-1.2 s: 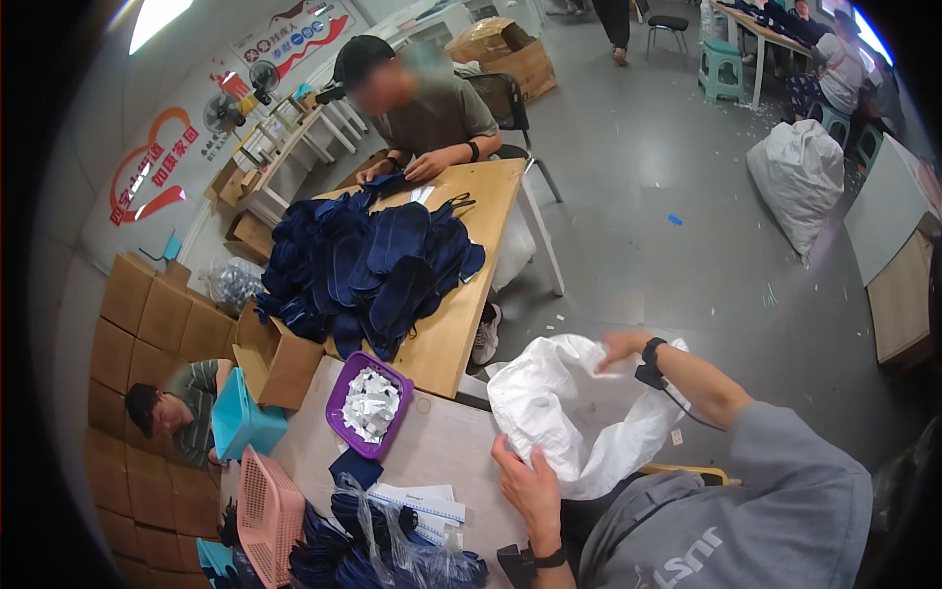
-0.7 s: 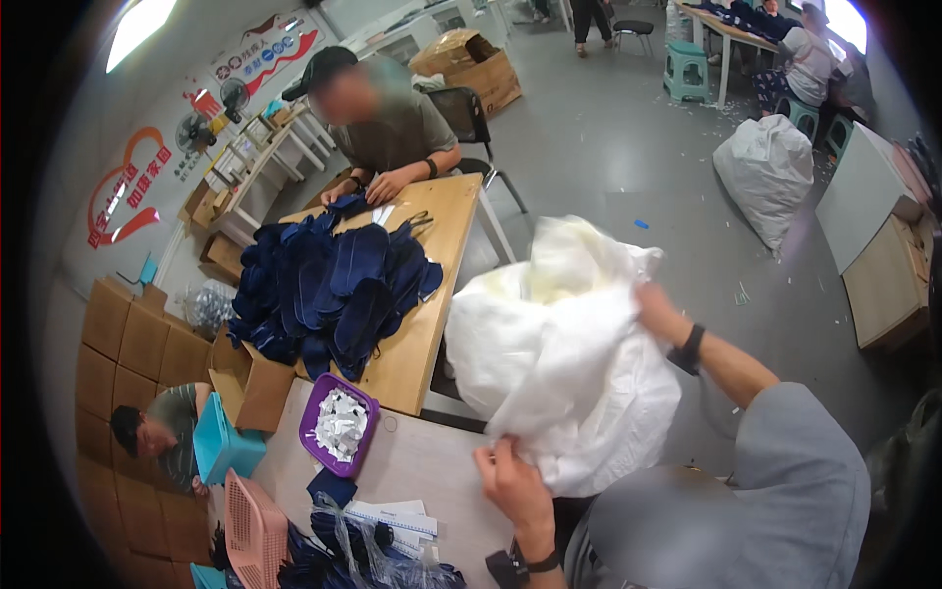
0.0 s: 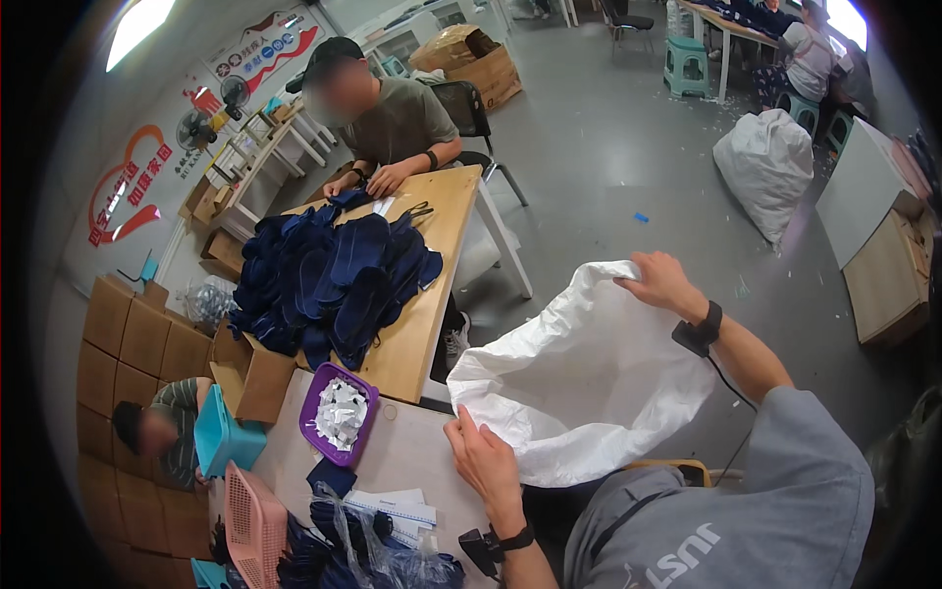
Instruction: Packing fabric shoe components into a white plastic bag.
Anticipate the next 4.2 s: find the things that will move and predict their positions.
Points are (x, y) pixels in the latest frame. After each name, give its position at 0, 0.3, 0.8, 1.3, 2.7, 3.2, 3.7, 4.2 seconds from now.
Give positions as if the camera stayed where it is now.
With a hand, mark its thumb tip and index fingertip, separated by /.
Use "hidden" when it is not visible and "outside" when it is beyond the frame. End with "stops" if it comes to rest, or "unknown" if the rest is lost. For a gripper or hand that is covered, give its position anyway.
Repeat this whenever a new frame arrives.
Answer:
white woven plastic sack: (581, 380) (568, 377) (553, 353) (540, 350) (537, 377) (579, 340) (596, 375) (573, 370)
left hand: (484, 428)/(461, 407) (477, 430)/(452, 409) (482, 412)/(463, 402) (502, 417)/(494, 415) (502, 501)/(463, 504) (612, 405)/(574, 395) (555, 399)/(550, 393) (523, 436)/(525, 447)
right hand: (617, 282)/(639, 272) (602, 284)/(616, 270) (558, 247)/(569, 232) (498, 255)/(503, 235) (558, 373)/(572, 373) (573, 383)/(564, 349) (675, 317)/(675, 311) (589, 284)/(595, 289)

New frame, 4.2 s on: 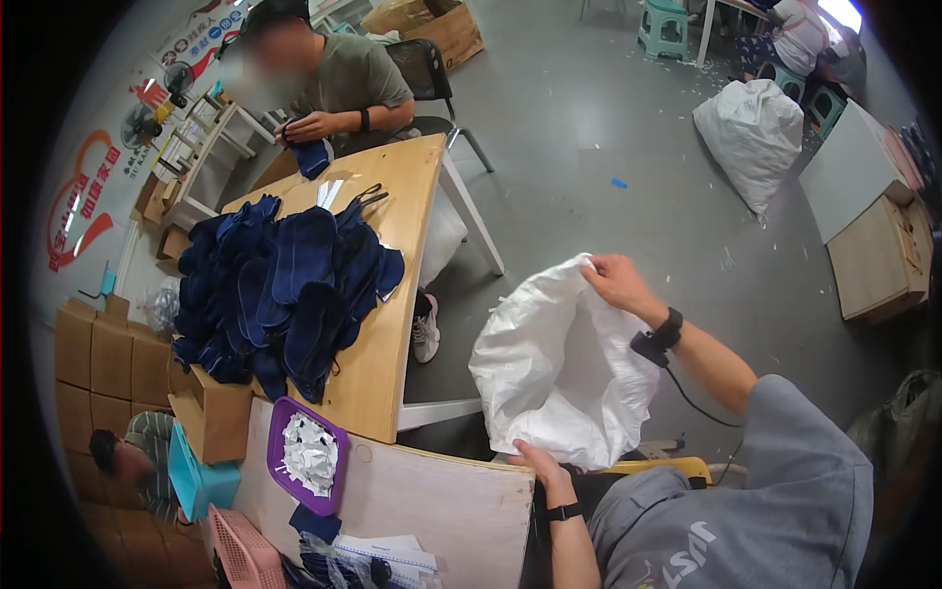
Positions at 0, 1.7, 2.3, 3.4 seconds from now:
white woven plastic sack: (564, 368) outside stops
clear plastic bag of navy fabric pieces: (341, 568) (341, 568) outside outside
left hand: (512, 442)/(515, 449) outside outside outside

